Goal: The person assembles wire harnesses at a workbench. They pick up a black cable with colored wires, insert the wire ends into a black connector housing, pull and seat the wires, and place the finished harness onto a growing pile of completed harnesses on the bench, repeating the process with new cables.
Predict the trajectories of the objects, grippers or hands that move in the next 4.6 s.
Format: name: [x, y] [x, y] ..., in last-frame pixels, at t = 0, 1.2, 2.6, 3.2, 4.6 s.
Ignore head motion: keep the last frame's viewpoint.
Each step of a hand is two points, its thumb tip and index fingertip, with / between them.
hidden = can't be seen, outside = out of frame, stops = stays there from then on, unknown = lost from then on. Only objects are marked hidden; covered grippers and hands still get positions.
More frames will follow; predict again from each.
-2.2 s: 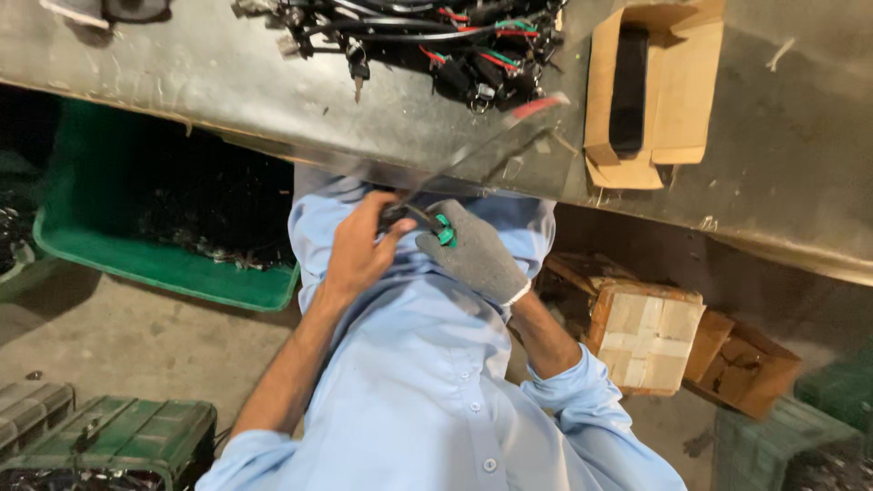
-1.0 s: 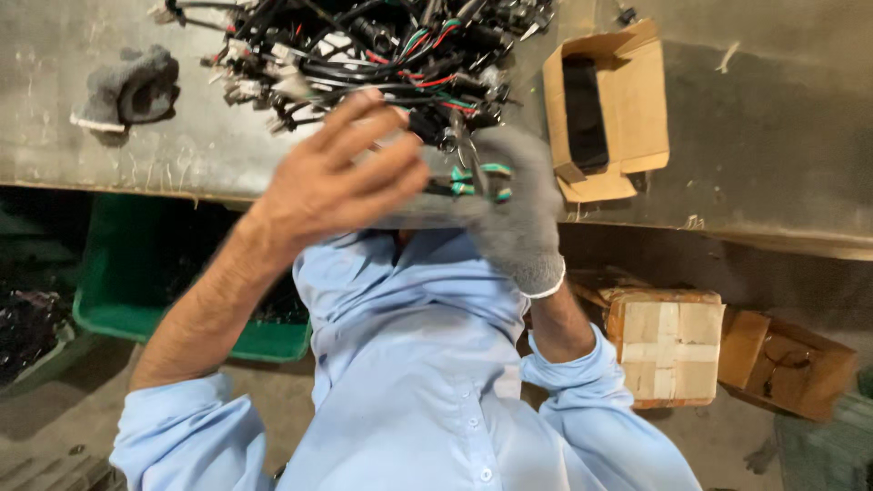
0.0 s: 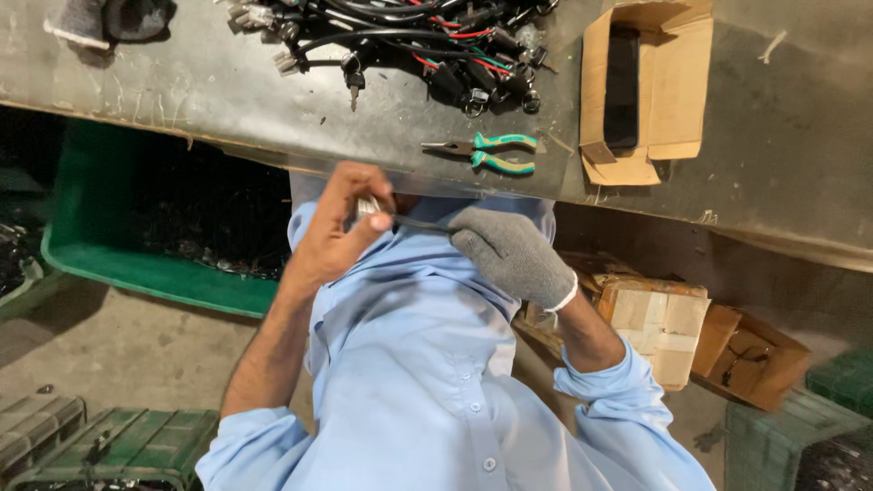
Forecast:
green-handled needle-nose pliers: [480, 151] [480, 151] [480, 151] [445, 236] [432, 234]
black wire harness with key switch: [434, 228] [516, 201] [492, 172] [469, 178] [461, 168]
left hand: [405, 228]/[403, 199] [420, 229]/[414, 216] [430, 229]/[427, 198] [422, 242]/[405, 214] [422, 228]/[403, 196]
right hand: [457, 237]/[454, 229] [444, 230]/[439, 215] [436, 216]/[442, 212] [424, 239]/[427, 226] [424, 247]/[436, 229]

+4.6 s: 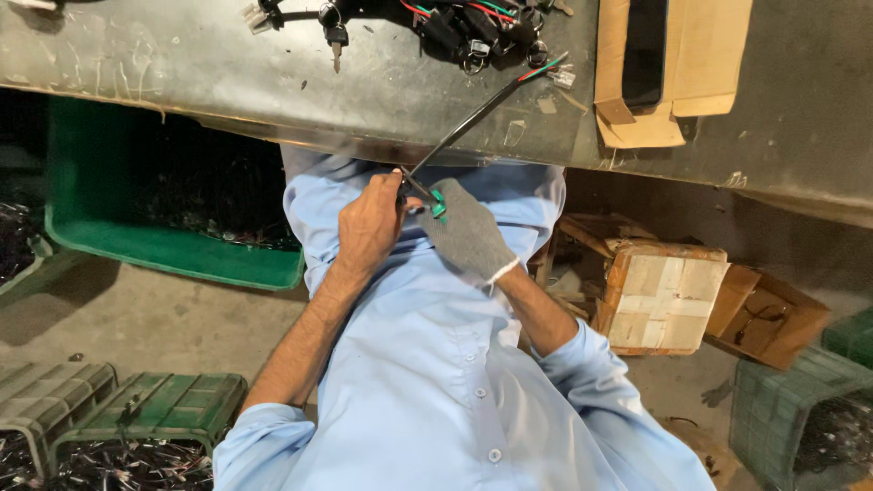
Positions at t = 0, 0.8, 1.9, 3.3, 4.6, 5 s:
green-handled needle-nose pliers: [434, 202] [448, 209] [471, 109] stops
black wire harness with key switch: hidden hidden outside [424, 201] [526, 154] [502, 147]
left hand: [421, 197]/[399, 163] [429, 205]/[407, 174] outside [392, 179]/[366, 178] [435, 210]/[443, 194] [445, 201]/[450, 184]
right hand: [424, 217]/[436, 197] [434, 224]/[445, 204] [449, 121]/[476, 83] [439, 215]/[430, 201] [442, 213]/[450, 198] [443, 198]/[451, 187]

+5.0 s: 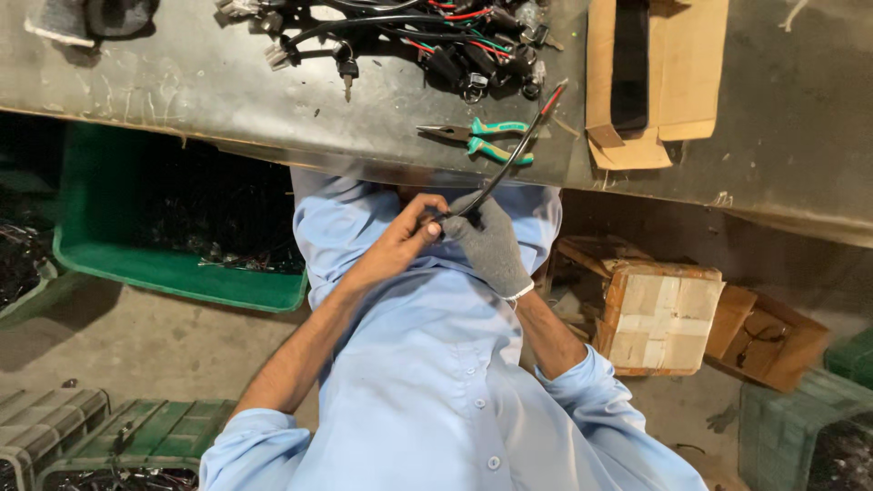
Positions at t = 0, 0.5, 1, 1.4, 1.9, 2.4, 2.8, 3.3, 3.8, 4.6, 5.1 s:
green-handled needle-nose pliers: [476, 138] [482, 159] [441, 225] [449, 223] [444, 231] [435, 224] [443, 222] [465, 227] [452, 217] [456, 192] [479, 127]
black wire harness with key switch: [502, 170] [471, 148] [479, 169] [482, 178] [462, 162] [467, 162] [470, 165] [488, 167] [471, 154] [329, 211] hidden
left hand: [449, 222]/[453, 206] [420, 197]/[421, 179] [422, 232]/[412, 211] [418, 227]/[420, 218] [425, 220]/[404, 196] [422, 212]/[407, 182] [415, 214]/[413, 201] [425, 224]/[433, 215] [422, 212]/[419, 198] [352, 199]/[331, 183] [357, 86]/[341, 54]
right hand: [446, 219]/[454, 209] [464, 186]/[498, 142] [431, 230]/[430, 201] [438, 228]/[435, 214] [433, 245]/[448, 231] [426, 236]/[439, 219] [429, 228]/[436, 209] [451, 230]/[456, 210] [443, 225]/[451, 204] [436, 202]/[448, 174] [453, 139]/[481, 103]

